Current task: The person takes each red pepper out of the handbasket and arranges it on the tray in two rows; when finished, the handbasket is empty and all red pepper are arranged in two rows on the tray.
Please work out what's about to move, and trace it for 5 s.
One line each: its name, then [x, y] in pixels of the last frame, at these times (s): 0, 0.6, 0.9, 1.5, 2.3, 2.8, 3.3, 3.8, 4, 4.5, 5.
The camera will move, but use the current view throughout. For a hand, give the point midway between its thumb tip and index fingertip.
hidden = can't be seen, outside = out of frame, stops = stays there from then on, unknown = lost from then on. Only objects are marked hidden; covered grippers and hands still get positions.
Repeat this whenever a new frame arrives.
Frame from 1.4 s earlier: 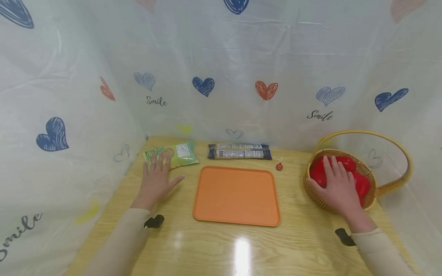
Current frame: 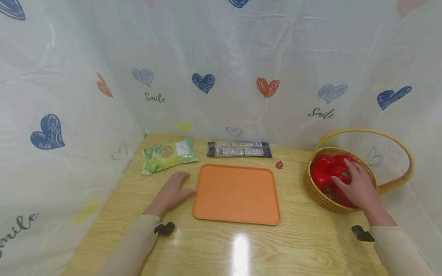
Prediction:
red bell pepper: [341, 174] [341, 174] [341, 174] [341, 174] [342, 172] [343, 171] [343, 168] [342, 167] [339, 167] [329, 167] [316, 169]
right hand: [340, 169] [342, 170] [340, 173] [339, 175] [340, 172] [341, 170] [341, 168] [340, 166] [336, 166] [326, 167] [314, 170]

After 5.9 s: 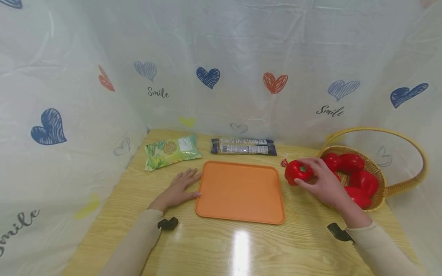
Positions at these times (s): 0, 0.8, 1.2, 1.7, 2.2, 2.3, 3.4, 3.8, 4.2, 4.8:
red bell pepper: [298, 172] [276, 176] [268, 176] [259, 175] [251, 173] [248, 173] [226, 168] [220, 166] [216, 165] [215, 164]
right hand: [296, 173] [273, 177] [264, 176] [254, 175] [246, 174] [244, 174] [221, 168] [214, 167] [211, 166] [211, 164]

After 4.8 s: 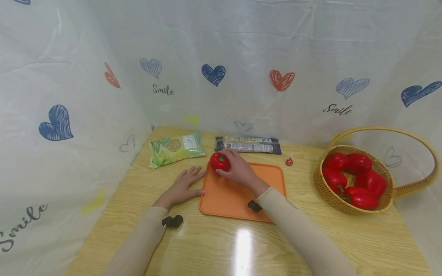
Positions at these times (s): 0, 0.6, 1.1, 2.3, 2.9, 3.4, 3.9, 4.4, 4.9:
right hand: [215, 163] [215, 162] [215, 162] [218, 162] [225, 162] [233, 163] [242, 166] [252, 167] [262, 168]

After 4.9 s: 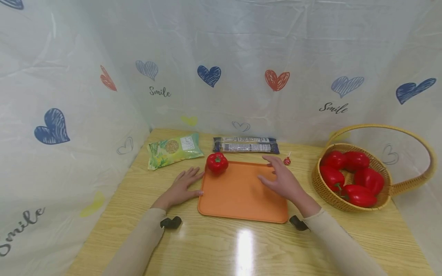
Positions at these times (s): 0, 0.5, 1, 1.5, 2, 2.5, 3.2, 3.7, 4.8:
right hand: [260, 168] [271, 169] [284, 171] [304, 173] [322, 173] [331, 172] [331, 176] [331, 178] [334, 176]

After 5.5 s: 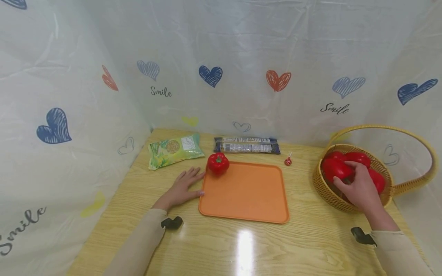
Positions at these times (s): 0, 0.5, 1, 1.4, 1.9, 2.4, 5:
red bell pepper: [337, 170] [336, 169] [335, 169] [333, 169] [331, 168] [326, 168] [274, 174]
right hand: [341, 174] [339, 171] [340, 170] [336, 168] [333, 168] [327, 168] [269, 173]

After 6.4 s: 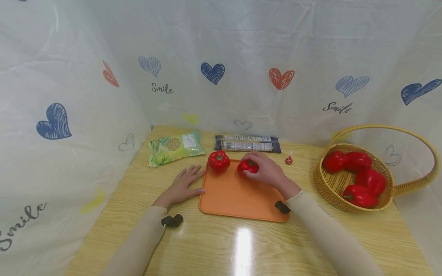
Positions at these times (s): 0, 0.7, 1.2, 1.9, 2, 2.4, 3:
right hand: [241, 168] [240, 165] [241, 165] [241, 165] [242, 165] [244, 164] [251, 164]

